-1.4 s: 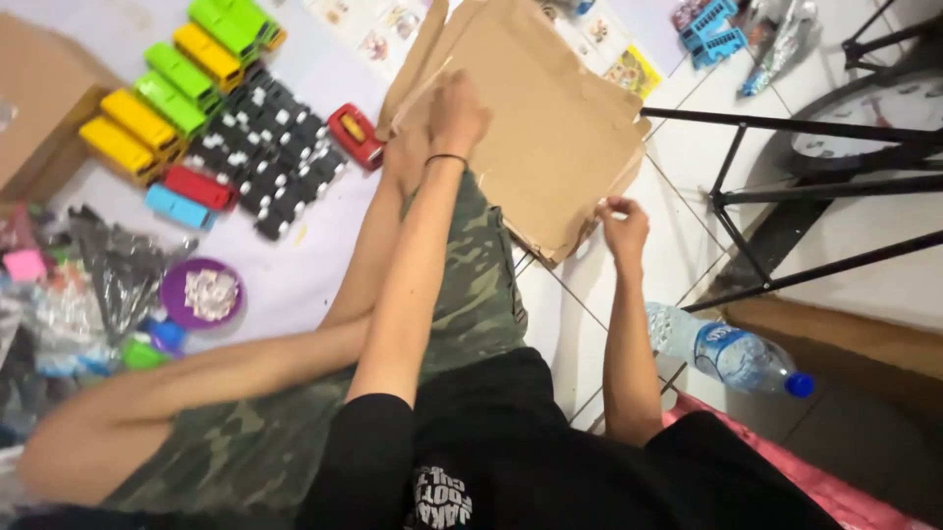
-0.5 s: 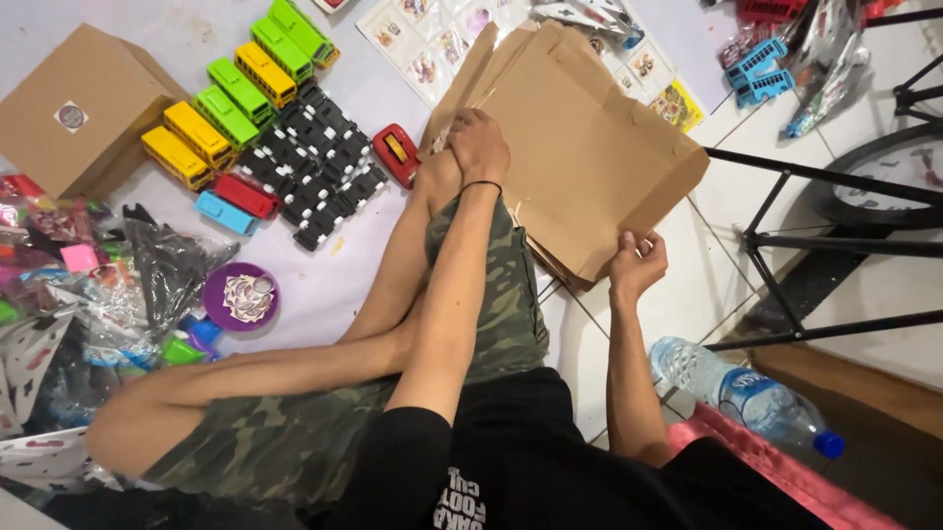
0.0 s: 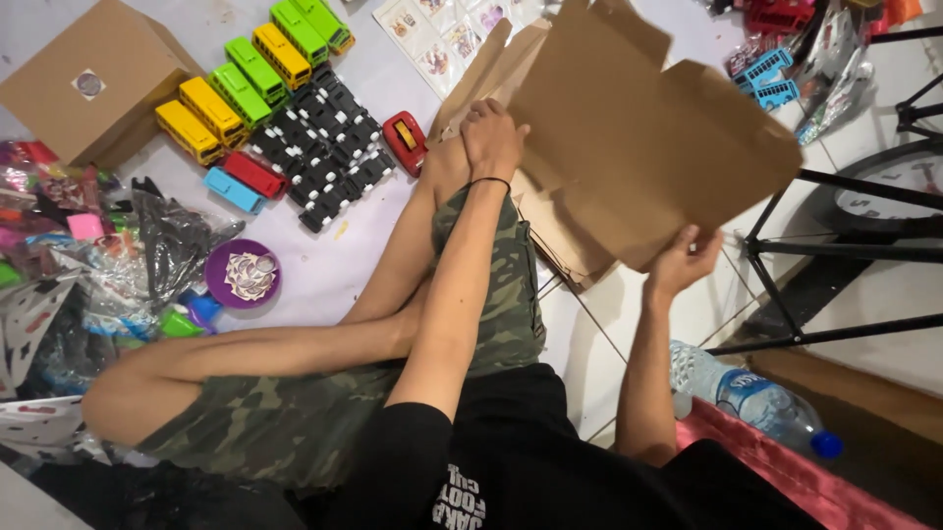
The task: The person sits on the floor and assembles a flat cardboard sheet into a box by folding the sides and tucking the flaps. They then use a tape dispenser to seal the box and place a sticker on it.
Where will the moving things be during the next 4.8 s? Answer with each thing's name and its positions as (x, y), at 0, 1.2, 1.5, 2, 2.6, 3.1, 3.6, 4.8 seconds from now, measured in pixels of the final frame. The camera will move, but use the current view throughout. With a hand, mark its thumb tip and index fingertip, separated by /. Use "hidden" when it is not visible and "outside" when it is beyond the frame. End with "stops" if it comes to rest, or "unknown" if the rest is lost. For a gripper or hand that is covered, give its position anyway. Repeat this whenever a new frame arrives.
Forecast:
brown cardboard box blank: (645, 135) (353, 118) (250, 190) (248, 158) (260, 147) (258, 140) (320, 151) (330, 194)
left hand: (527, 127)/(485, 105) (234, 227)/(224, 206) (138, 307)/(138, 280) (137, 286)/(141, 263) (129, 240)/(136, 234) (101, 239)/(118, 231) (163, 243)/(146, 206) (139, 312)/(201, 257)
right hand: (693, 224)/(717, 216) (500, 183)/(504, 177) (410, 220)/(414, 211) (424, 218)/(425, 215) (436, 215)/(436, 209) (427, 225)/(425, 217) (505, 128)/(502, 108) (455, 144)/(454, 134)

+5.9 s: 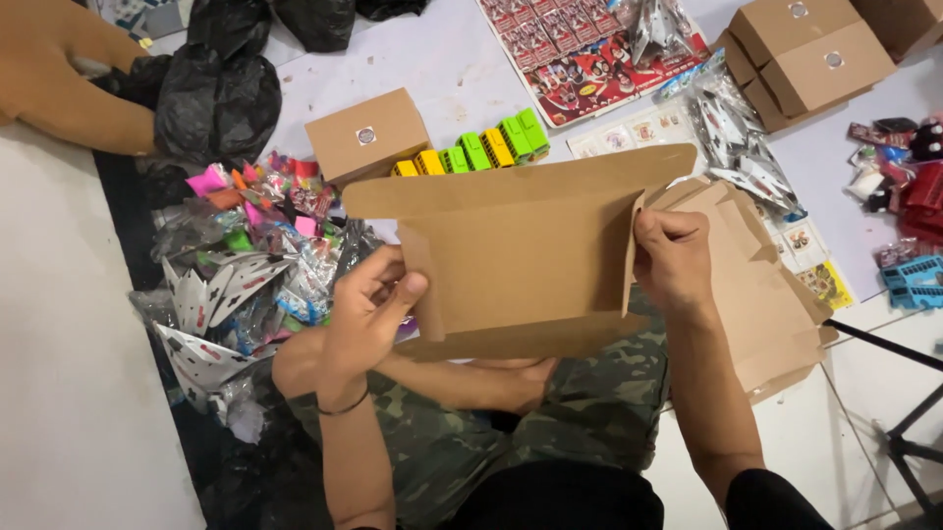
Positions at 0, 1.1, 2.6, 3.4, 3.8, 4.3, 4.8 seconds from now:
brown cardboard box blank: (523, 253) (510, 267) (521, 307) (503, 302) stops
left hand: (422, 278)/(430, 260) (407, 259)/(413, 287) (400, 279)/(384, 248) (422, 326)/(406, 226) (427, 312)/(403, 230) (431, 307)/(408, 234) (434, 316)/(418, 250)
right hand: (644, 210)/(640, 256) (652, 199)/(631, 249) (623, 228)/(649, 256) (596, 241)/(584, 209) (591, 237)/(581, 209) (587, 238)/(584, 216) (594, 246)/(592, 231)

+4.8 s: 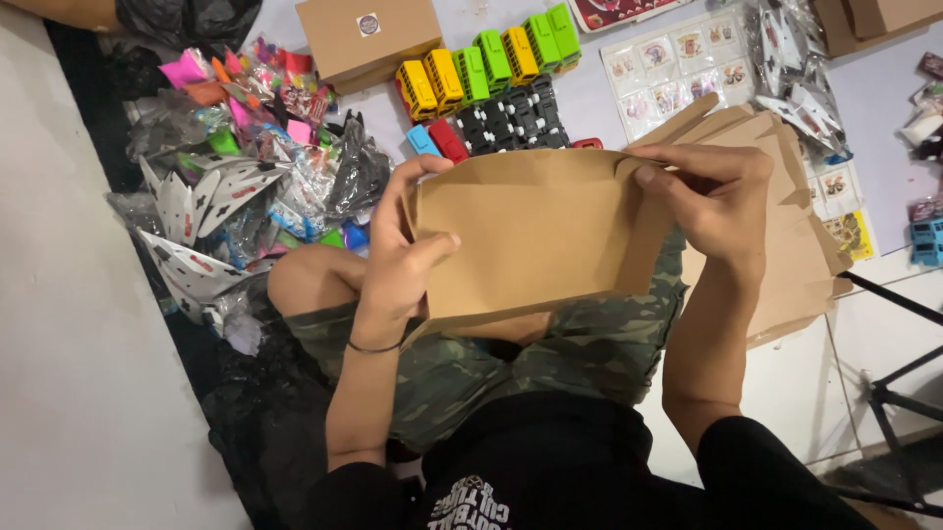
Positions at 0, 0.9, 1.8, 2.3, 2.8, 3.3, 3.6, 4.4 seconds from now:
brown cardboard box blank: (530, 236) (533, 248) (541, 220) (504, 216) (504, 203) (481, 166) (501, 114) (531, 229)
left hand: (452, 242)/(437, 164) (465, 237)/(443, 195) (476, 218)/(472, 190) (494, 201)/(492, 201) (500, 240)/(418, 154) (420, 223)/(228, 196) (384, 239)/(335, 266) (440, 280)/(422, 246)
right hand: (640, 172)/(641, 154) (585, 214)/(594, 186) (579, 190)/(596, 168) (526, 198)/(535, 187) (560, 189)/(563, 173) (648, 142)/(636, 159) (677, 127)/(663, 118) (672, 199)/(671, 185)

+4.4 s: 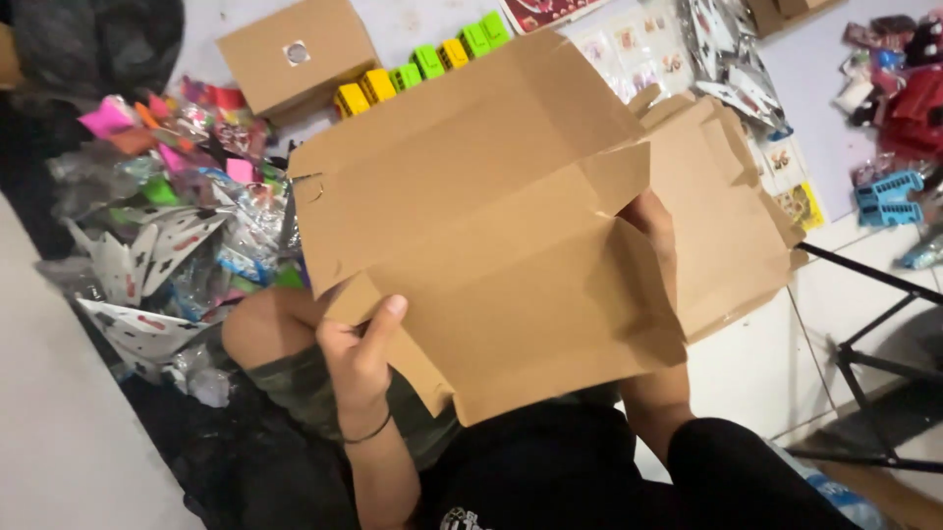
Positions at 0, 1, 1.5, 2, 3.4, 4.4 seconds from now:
brown cardboard box blank: (486, 236) (494, 262) (489, 247) (479, 251) (467, 229) (474, 243)
left hand: (397, 305)/(374, 272) (316, 301)/(409, 273) (386, 280)/(389, 305) (396, 282)/(397, 261) (347, 261)/(365, 215) (400, 256)/(397, 242)
right hand: (623, 185)/(621, 171) (605, 209)/(608, 215) (593, 229)/(593, 216) (552, 281)/(538, 257) (564, 203)/(548, 185) (536, 208)/(532, 183)

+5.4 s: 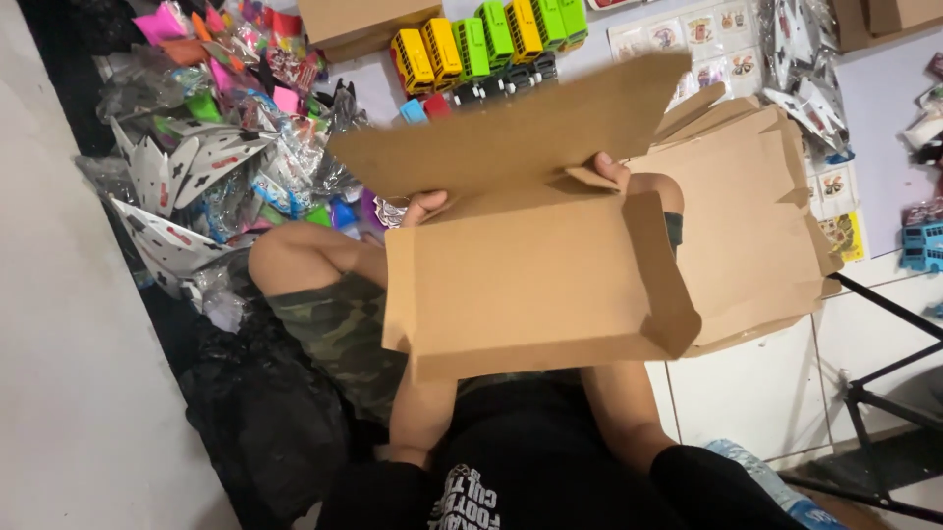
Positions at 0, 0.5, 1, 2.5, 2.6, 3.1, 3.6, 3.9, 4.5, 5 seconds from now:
brown cardboard box blank: (523, 218) (508, 203) (496, 210) (501, 221) (508, 212) (521, 208) (532, 201) (530, 195) (518, 206) (513, 207)
left hand: (432, 203)/(453, 211) (410, 196)/(418, 210) (397, 194)/(432, 188) (420, 186)/(476, 191) (430, 199)/(460, 189) (428, 194)/(369, 146) (396, 198)/(367, 147) (418, 193)/(438, 214) (406, 210)/(414, 225) (394, 197)/(398, 245)
right hand: (595, 194)/(607, 188) (581, 178)/(594, 176) (593, 184)/(601, 171) (622, 151)/(618, 162) (637, 142)/(611, 144) (641, 192)/(631, 177) (658, 200)/(642, 174) (663, 212)/(645, 173) (639, 228)/(633, 178) (620, 247)/(609, 200)

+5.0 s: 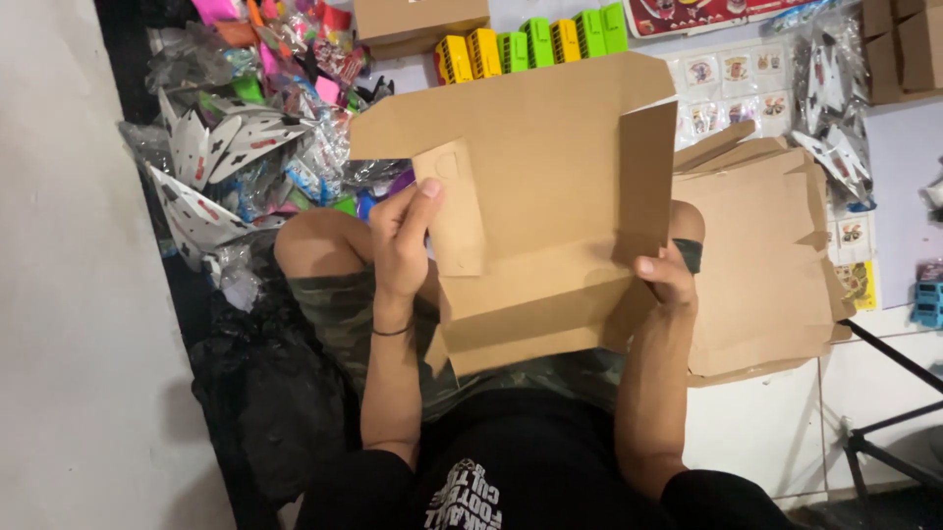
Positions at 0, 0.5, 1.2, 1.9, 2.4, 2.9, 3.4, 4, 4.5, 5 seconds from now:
brown cardboard box blank: (542, 213) (557, 213) (570, 228) (568, 239) (569, 222) (563, 190) (534, 206) (516, 206) (512, 199) (533, 189)
left hand: (436, 187)/(433, 234) (439, 198)/(454, 209) (467, 209)/(440, 152) (465, 184)/(467, 143) (463, 165)/(483, 134) (463, 214)/(480, 181) (439, 214)/(452, 206) (468, 210)/(466, 135) (441, 238)/(445, 164) (408, 205)/(437, 129)
right hand: (641, 266)/(633, 219) (732, 213)/(675, 201) (662, 183)/(658, 189) (668, 180)/(663, 190) (675, 185)/(680, 186) (701, 148)/(673, 89) (630, 160)/(628, 139) (576, 175)/(546, 161) (587, 164)/(554, 149) (679, 175)/(757, 86)

